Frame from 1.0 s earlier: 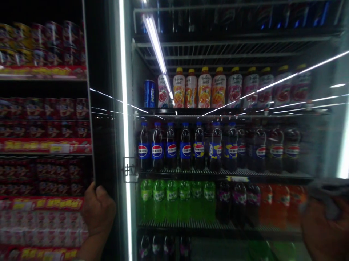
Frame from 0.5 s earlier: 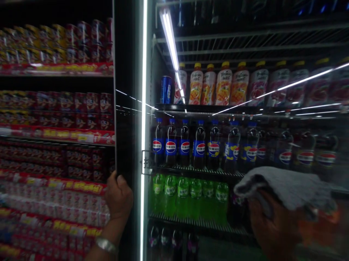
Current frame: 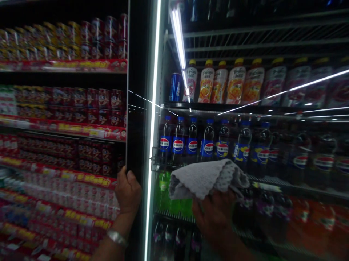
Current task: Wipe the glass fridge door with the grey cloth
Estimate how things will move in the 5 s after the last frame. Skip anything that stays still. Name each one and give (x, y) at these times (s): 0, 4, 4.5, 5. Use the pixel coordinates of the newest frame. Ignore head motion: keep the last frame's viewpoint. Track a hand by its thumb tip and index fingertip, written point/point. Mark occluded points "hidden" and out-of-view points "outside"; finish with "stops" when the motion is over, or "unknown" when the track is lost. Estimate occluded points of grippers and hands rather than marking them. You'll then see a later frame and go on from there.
grey cloth: (208, 179) hidden hidden outside

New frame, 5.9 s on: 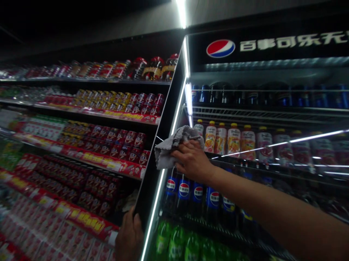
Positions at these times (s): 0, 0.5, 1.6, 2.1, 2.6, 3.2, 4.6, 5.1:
grey cloth: (177, 144) (201, 105) hidden hidden hidden (180, 156) outside outside
right hand: (175, 161)/(172, 156) (197, 118)/(196, 111) unknown

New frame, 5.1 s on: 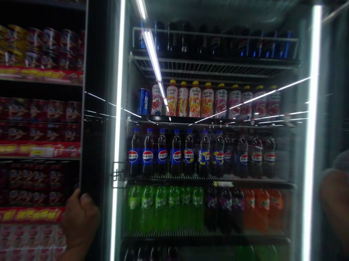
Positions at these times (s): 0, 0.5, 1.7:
grey cloth: (310, 143) (278, 149) (108, 198)
left hand: (88, 195)/(78, 190) (87, 194)/(80, 190) (87, 197)/(90, 188)

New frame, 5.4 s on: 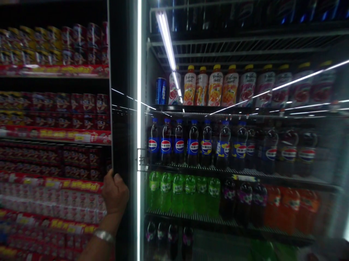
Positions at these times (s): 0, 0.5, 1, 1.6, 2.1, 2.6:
grey cloth: hidden hidden (240, 203) (176, 185) (138, 179) (137, 159)
left hand: (117, 175)/(112, 169) (118, 175)/(113, 169) (118, 175)/(115, 168) (118, 175)/(117, 167) (119, 175)/(118, 168) (123, 178)/(119, 171)

